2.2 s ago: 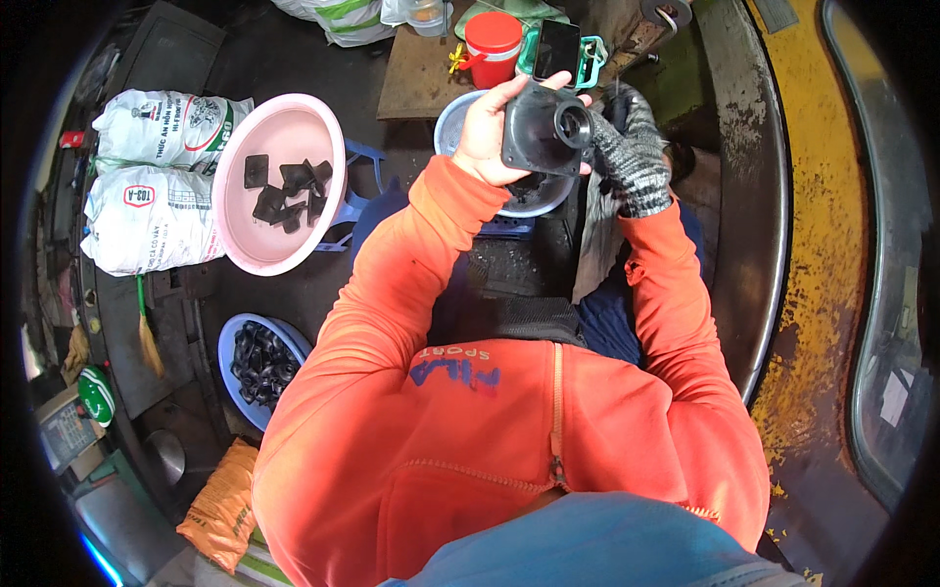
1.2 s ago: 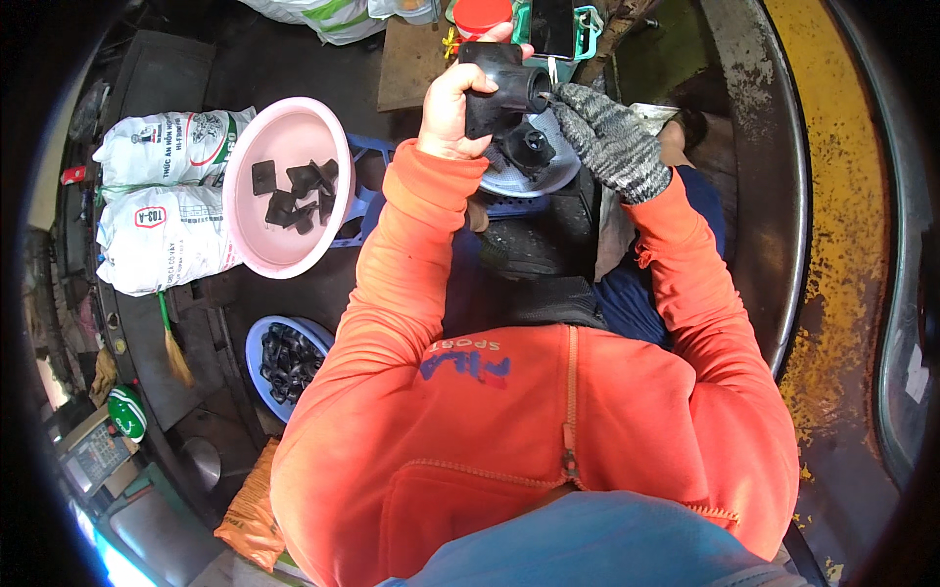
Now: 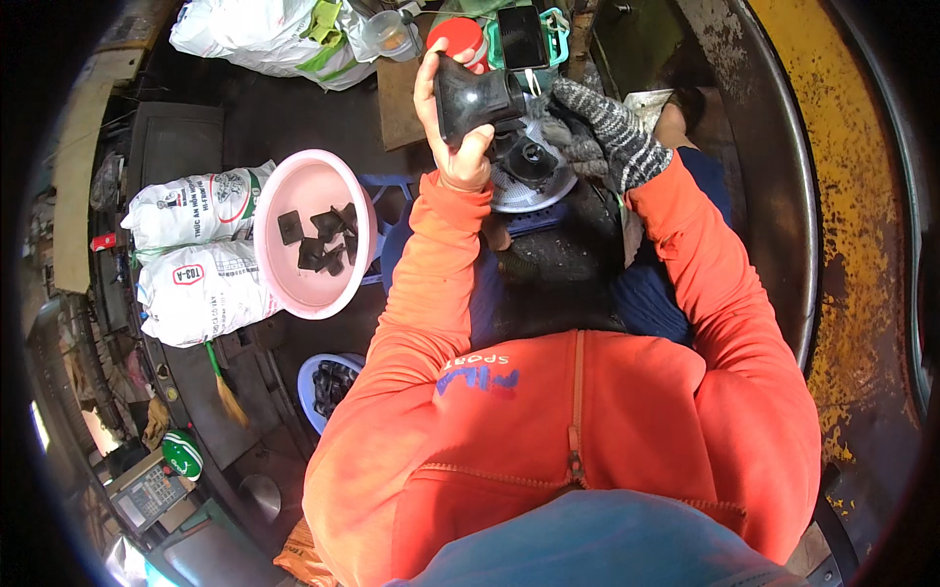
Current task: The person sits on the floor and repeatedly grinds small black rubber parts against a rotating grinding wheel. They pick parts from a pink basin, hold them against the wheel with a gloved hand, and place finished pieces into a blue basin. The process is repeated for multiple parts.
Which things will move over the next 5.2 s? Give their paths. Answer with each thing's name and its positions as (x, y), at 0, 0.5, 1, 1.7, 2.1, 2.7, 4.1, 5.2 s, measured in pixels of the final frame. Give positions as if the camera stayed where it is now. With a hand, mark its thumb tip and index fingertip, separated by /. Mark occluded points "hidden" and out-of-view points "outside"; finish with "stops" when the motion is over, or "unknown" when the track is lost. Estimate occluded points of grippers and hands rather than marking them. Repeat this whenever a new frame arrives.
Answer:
black plastic horn with square flange: (476, 98) (515, 137) (492, 119) (470, 113) (477, 106) (436, 92) hidden hidden
green-handled trimming knife: (540, 97) (540, 99) (539, 100) (521, 116) (555, 132) (597, 154) (589, 150) hidden
left hand: (497, 131)/(441, 55) (483, 85)/(547, 85) (459, 93)/(509, 70) (457, 128)/(465, 48) (478, 134)/(467, 52) (392, 97)/(397, 40) (372, 168)/(356, 146) (526, 110)/(487, 68)
right hand: (551, 90)/(522, 101) (556, 132)/(535, 106) (558, 123)/(539, 94) (540, 145)/(512, 117) (531, 152)/(509, 114) (602, 62)/(583, 66) (564, 78)/(555, 86) (563, 127)/(556, 101)

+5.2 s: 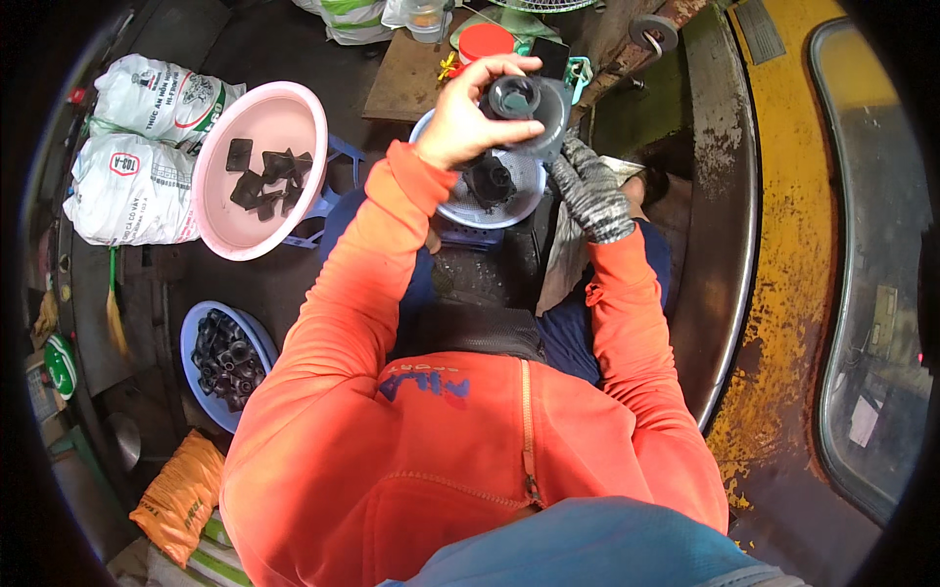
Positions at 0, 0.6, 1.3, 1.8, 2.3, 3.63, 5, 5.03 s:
black plastic horn with square flange: (526, 113) (555, 153) (566, 151) (564, 151) (554, 158) (466, 79) (508, 127) (508, 125)
L-shaped metal rod: (642, 62) (642, 62) (642, 62) (642, 62) (642, 62) (642, 62) (547, 152) (576, 152)
left hand: (537, 130)/(524, 80) (575, 172)/(565, 127) (549, 185)/(582, 113) (581, 170)/(566, 123) (564, 173)/(563, 141) (435, 59)/(462, 56) (482, 99)/(505, 103) (481, 99)/(503, 102)
right hand: (552, 159)/(554, 135) (524, 162)/(530, 130) (517, 171)/(538, 128) (534, 157)/(536, 138) (531, 163)/(527, 144) (636, 85)/(652, 88) (566, 228)/(572, 190) (574, 225)/(580, 188)

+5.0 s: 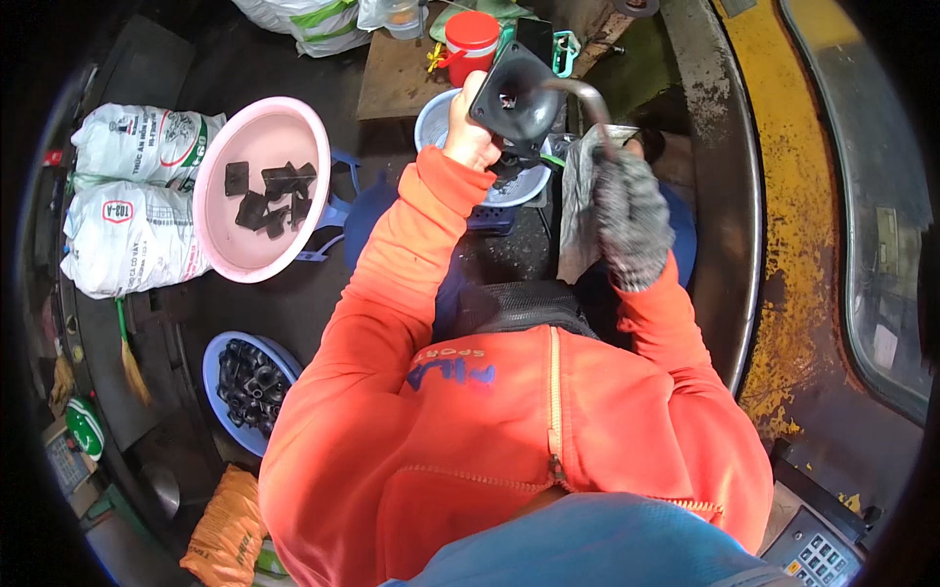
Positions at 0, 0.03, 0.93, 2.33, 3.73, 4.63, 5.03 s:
black plastic horn with square flange: (517, 98) (516, 96) (546, 126) (515, 100) stops
L-shaped metal rod: (595, 103) (620, 101) (572, 140) (615, 103) (577, 111) (657, 110) (595, 104)
left hand: (488, 75)/(510, 76) (487, 75)/(509, 76) (514, 78)/(536, 92) (486, 70)/(521, 67) (503, 74)/(529, 74) (501, 78)/(520, 74) (532, 90)/(541, 81)
right hand: (594, 182)/(595, 146) (602, 179)/(602, 144) (593, 181)/(595, 148) (594, 202)/(592, 176) (606, 189)/(610, 162) (613, 197)/(618, 168) (598, 194)/(599, 170)

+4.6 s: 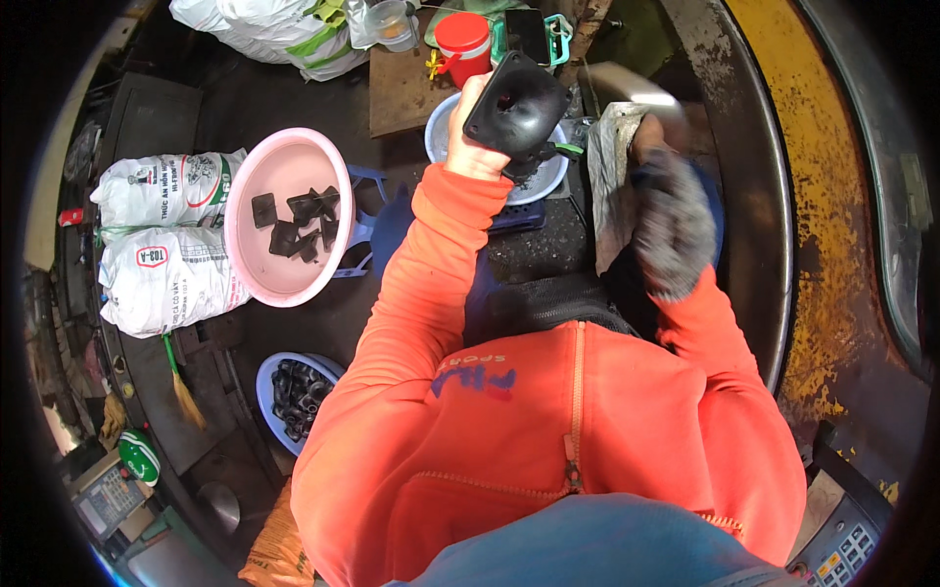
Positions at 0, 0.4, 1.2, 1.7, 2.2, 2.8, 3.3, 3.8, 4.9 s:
black plastic horn with square flange: (515, 107) (511, 107) (517, 113) (458, 78) (504, 77) (527, 85) (405, 81) (532, 88) (545, 134)
L-shaped metal rod: (646, 91) (582, 97) (545, 130) (635, 1) (612, 0) stops
green-handled trimming knife: (566, 148) (566, 148) (566, 148) (566, 148) (566, 148) (566, 148) (528, 131) hidden hidden
left hand: (493, 83)/(511, 75) (524, 90)/(533, 79) (508, 82)/(516, 76) (428, 69)/(445, 56) (490, 70)/(486, 58) (540, 99)/(511, 51) (376, 51)/(395, 39) (544, 93)/(516, 59) (556, 154)/(571, 115)
right hand: (625, 188)/(625, 157) (609, 187)/(608, 161) (584, 188)/(577, 161) (631, 35)/(635, 36) (592, 41)/(598, 28) (554, 68)/(528, 62) (535, 140)/(534, 124) (534, 104)/(534, 82) (539, 143)/(529, 117)

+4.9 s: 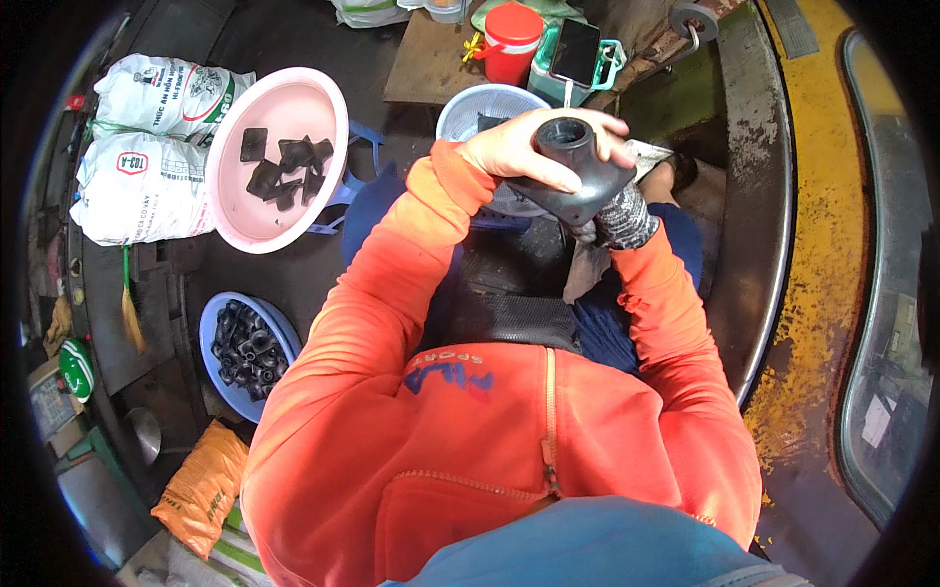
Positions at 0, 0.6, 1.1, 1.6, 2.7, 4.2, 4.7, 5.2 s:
black plastic horn with square flange: (573, 164) (585, 157) (571, 196) (596, 141) (577, 218) (500, 88) (585, 116) (530, 114)
green-handled trimming knife: hidden hidden hidden hidden hidden (589, 234) (585, 199) (578, 164)
left hand: (578, 189)/(605, 154) (599, 175)/(601, 131) (575, 223)/(604, 194) (609, 170)/(608, 124) (553, 248)/(619, 214) (479, 65)/(527, 57) (539, 74)/(551, 67) (513, 70)/(563, 86)
right hand: (556, 163)/(554, 133) (547, 178)/(548, 132) (563, 195)/(551, 160) (570, 158)/(580, 122) (559, 206)/(559, 158) (613, 148)/(581, 144) (632, 124)/(624, 111) (606, 135)/(603, 107)

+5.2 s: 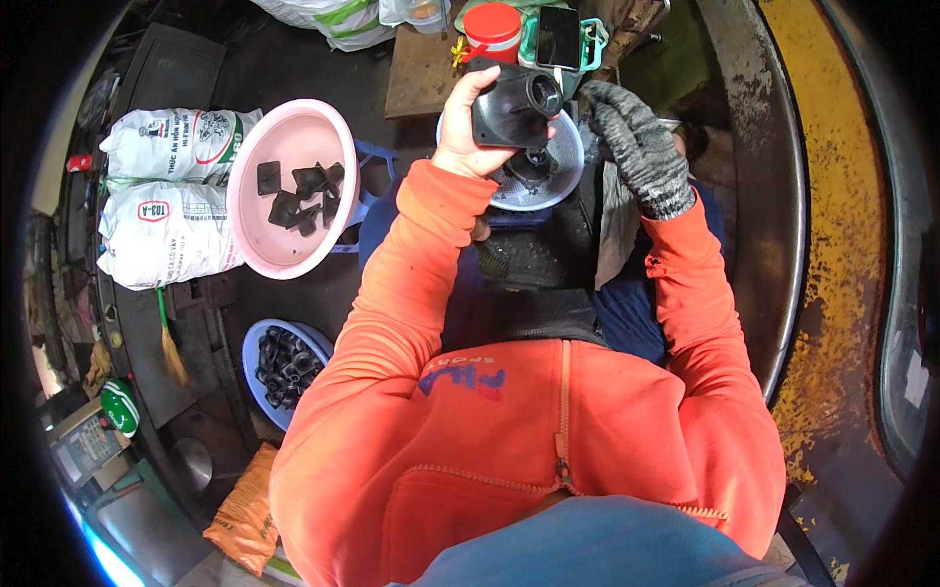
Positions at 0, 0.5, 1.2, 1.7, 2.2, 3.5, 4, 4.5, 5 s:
black plastic horn with square flange: (514, 107) (513, 114) (511, 96) (534, 108) (558, 117) (507, 96) (522, 103) (493, 85) (289, 222)
green-handled trimming knife: (573, 148) (559, 115) (557, 123) (576, 126) hidden (550, 119) hidden hidden hidden
left hand: (487, 68)/(542, 74) (495, 94)/(534, 85) (503, 115)/(517, 50) (534, 141)/(503, 39) (480, 84)/(571, 76) (486, 104)/(512, 45) (520, 130)/(506, 36) (452, 83)/(483, 27) (285, 245)/(276, 234)
right hand: (594, 115)/(587, 87) (573, 136)/(563, 104) (560, 151)/(544, 117) (598, 127)/(563, 118) (591, 133)/(588, 102) (556, 147)/(542, 117) (548, 171)/(534, 141) (589, 94)/(580, 83) (545, 145)/(541, 124)

